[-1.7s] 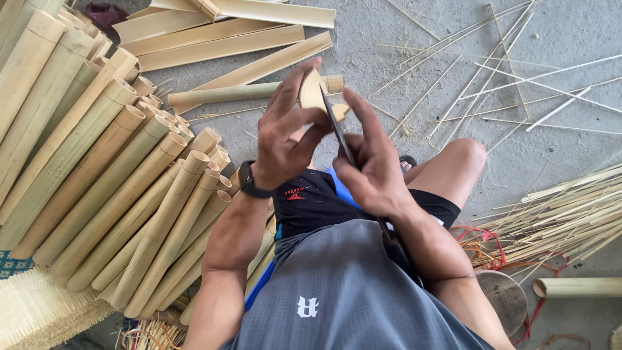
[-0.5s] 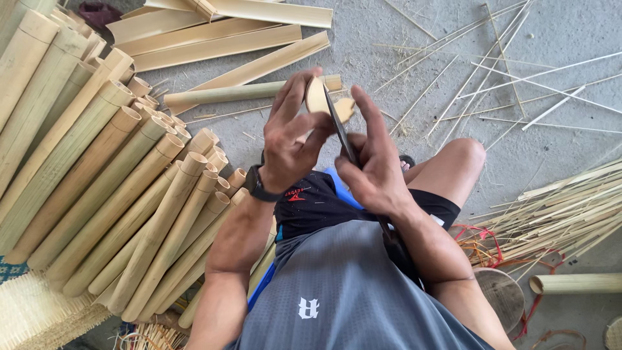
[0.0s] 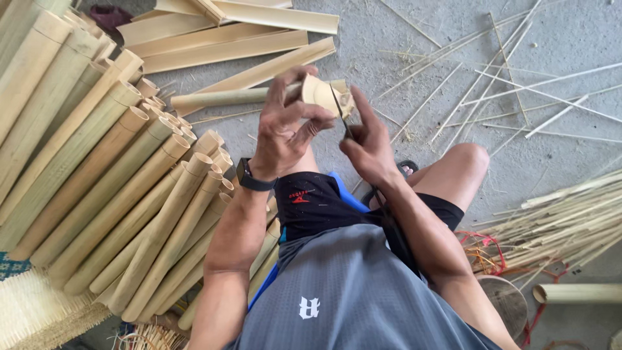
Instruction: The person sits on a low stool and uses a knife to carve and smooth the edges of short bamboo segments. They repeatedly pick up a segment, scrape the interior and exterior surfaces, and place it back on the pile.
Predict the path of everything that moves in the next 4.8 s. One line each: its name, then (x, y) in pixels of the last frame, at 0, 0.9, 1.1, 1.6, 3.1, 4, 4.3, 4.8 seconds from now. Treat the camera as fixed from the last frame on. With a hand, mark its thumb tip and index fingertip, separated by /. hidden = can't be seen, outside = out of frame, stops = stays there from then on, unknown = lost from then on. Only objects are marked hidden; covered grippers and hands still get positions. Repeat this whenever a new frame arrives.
long knife with black handle: (369, 177) (383, 190) (375, 180) (372, 185) (370, 183) (375, 184) (369, 187) (368, 179)
curved split bamboo section: (323, 97) (351, 107) (344, 104) (350, 106) (354, 107) (348, 108) (353, 106) (353, 104)
left hand: (334, 124)/(330, 113) (356, 131)/(354, 120) (351, 129)/(348, 117) (352, 129)/(348, 116) (346, 133)/(346, 119) (340, 132)/(336, 123) (338, 129)/(340, 121) (344, 127)/(341, 118)
right hand: (349, 148)/(359, 90) (358, 166)/(385, 87) (348, 146)/(364, 91) (360, 162)/(386, 91) (357, 163)/(383, 91) (355, 163)/(366, 98) (353, 165)/(376, 92) (343, 143)/(345, 103)

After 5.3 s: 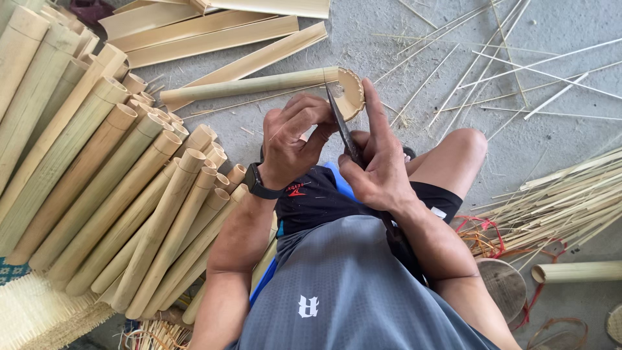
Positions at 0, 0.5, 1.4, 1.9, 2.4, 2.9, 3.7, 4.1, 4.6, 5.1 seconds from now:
long knife with black handle: (367, 181) (372, 187) (369, 179) (365, 174) (370, 180) (371, 184) (367, 185) (370, 178) (367, 164) (372, 165)
curved split bamboo section: (350, 95) (352, 99) (352, 93) (344, 79) (355, 90) (351, 88) (349, 89) (345, 87) (339, 46) (193, 57)
left hand: (337, 122)/(334, 117) (342, 139)/(339, 133) (341, 120)/(340, 113) (336, 111)/(331, 106) (344, 121)/(340, 118) (337, 125)/(340, 118) (340, 120)/(336, 115) (347, 119)/(342, 109) (331, 101)/(320, 78) (162, 106)/(157, 100)
right hand: (352, 161)/(376, 84) (352, 167)/(371, 85) (354, 158)/(378, 76) (347, 137)/(357, 77) (355, 160)/(384, 78) (345, 162)/(377, 76) (352, 162)/(381, 80) (351, 163)/(373, 77) (345, 122)/(362, 61) (351, 114)/(367, 73)

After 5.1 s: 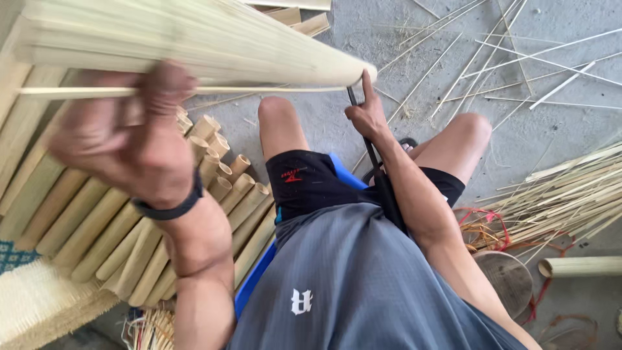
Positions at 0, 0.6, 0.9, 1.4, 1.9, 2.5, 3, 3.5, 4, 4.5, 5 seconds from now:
long knife with black handle: (375, 163) (409, 178) (412, 184) (409, 185) (415, 189) (413, 190) (414, 184) (408, 186) (420, 172) (384, 159) (377, 152)
curved split bamboo section: (194, 49) (133, 89) hidden hidden hidden hidden hidden hidden hidden hidden hidden
hollow bamboo tube: (151, 233) (151, 233) (151, 233) (151, 233) (146, 216) (127, 131) (158, 65) (198, 65) (285, 71) (335, 82) (325, 58)
left hand: (165, 94)/(160, 90) outside/(45, 175) unknown
right hand: (354, 113)/(370, 73) (394, 126)/(408, 98) (394, 142)/(402, 115) (380, 142)/(379, 145) (378, 153)/(379, 151) (385, 156)/(382, 151) (393, 145)/(385, 138) (391, 151)/(382, 142) (404, 139)/(395, 103) (361, 141)/(383, 60) (357, 123)/(365, 62)

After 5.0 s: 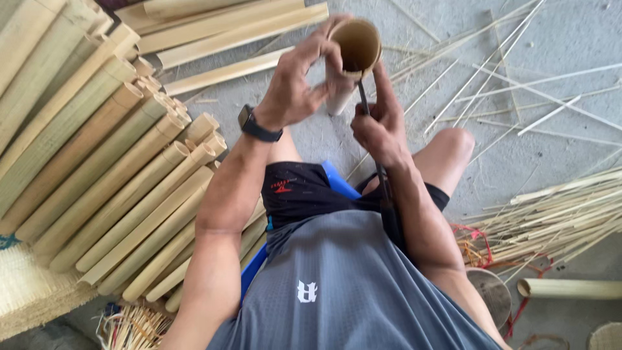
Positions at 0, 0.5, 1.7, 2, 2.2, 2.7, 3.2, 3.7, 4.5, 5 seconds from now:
long knife with black handle: (377, 160) (371, 163) (392, 158) (392, 162) (394, 165) (389, 172) (396, 160) (395, 165) (392, 161) (386, 163)
hollow bamboo tube: (350, 58) (352, 41) (403, 58) (409, 63) (410, 64) (414, 55) (414, 62) (409, 60) (395, 65) (390, 52)
left hand: (349, 88)/(336, 72) (353, 82)/(335, 66) (384, 100)/(382, 82) (384, 104)/(387, 86) (386, 103)/(391, 85) (388, 99)/(387, 83) (389, 106)/(396, 88) (388, 107)/(387, 95) (380, 105)/(380, 91) (371, 97)/(371, 86)
right hand: (361, 129)/(374, 70) (352, 119)/(360, 84) (382, 138)/(428, 73) (384, 140)/(429, 77) (382, 139)/(427, 79) (380, 132)/(411, 72) (389, 141)/(437, 75) (383, 133)/(417, 65) (380, 142)/(424, 69) (377, 135)/(400, 69)

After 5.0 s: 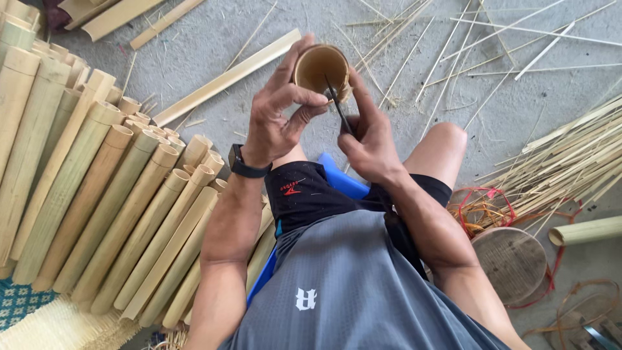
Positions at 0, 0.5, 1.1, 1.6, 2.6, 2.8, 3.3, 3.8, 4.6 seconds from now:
long knife with black handle: (365, 167) (361, 170) (363, 169) (358, 174) (357, 173) (361, 180) (364, 174) (355, 174) (356, 176)
hollow bamboo tube: (322, 75) (327, 83) (321, 74) (324, 87) (323, 86) (322, 94) (312, 84) (316, 89) (317, 92)
left hand: (330, 109)/(325, 100) (331, 113)/(329, 102) (328, 114)/(322, 103) (330, 120)/(325, 109) (327, 118)/(324, 108) (329, 124)/(323, 115) (322, 118)/(315, 107) (325, 123)/(322, 111) (323, 125)/(319, 113)
right hand: (350, 142)/(356, 70) (345, 150)/(369, 70) (347, 144)/(357, 72) (342, 156)/(362, 76) (339, 154)/(360, 73) (346, 164)/(361, 80) (345, 153)/(351, 84) (338, 157)/(355, 71) (344, 159)/(359, 83)

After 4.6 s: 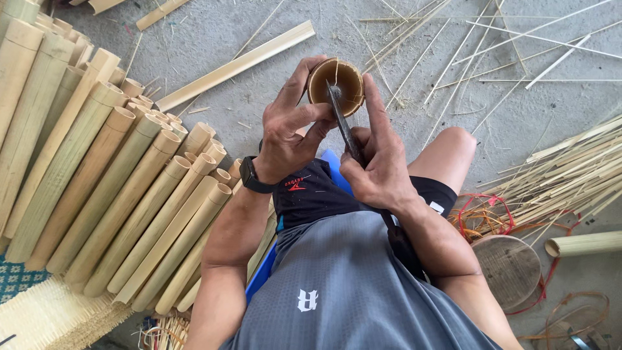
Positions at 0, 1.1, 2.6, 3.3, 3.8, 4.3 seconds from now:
long knife with black handle: (367, 177) (368, 178) (372, 186) (368, 177) (438, 161) hidden
hollow bamboo tube: (335, 87) (333, 91) (335, 97) (332, 76) (275, 121) (299, 135)
left hand: (338, 122)/(336, 110) (340, 122)/(335, 107) (338, 129)/(333, 116) (345, 106)/(320, 101) (297, 156)/(276, 144) (315, 166)/(316, 161)
right hand: (356, 159)/(379, 81) (354, 159)/(376, 79) (359, 170)/(375, 85) (333, 105)/(331, 108) (433, 81)/(440, 92) unknown

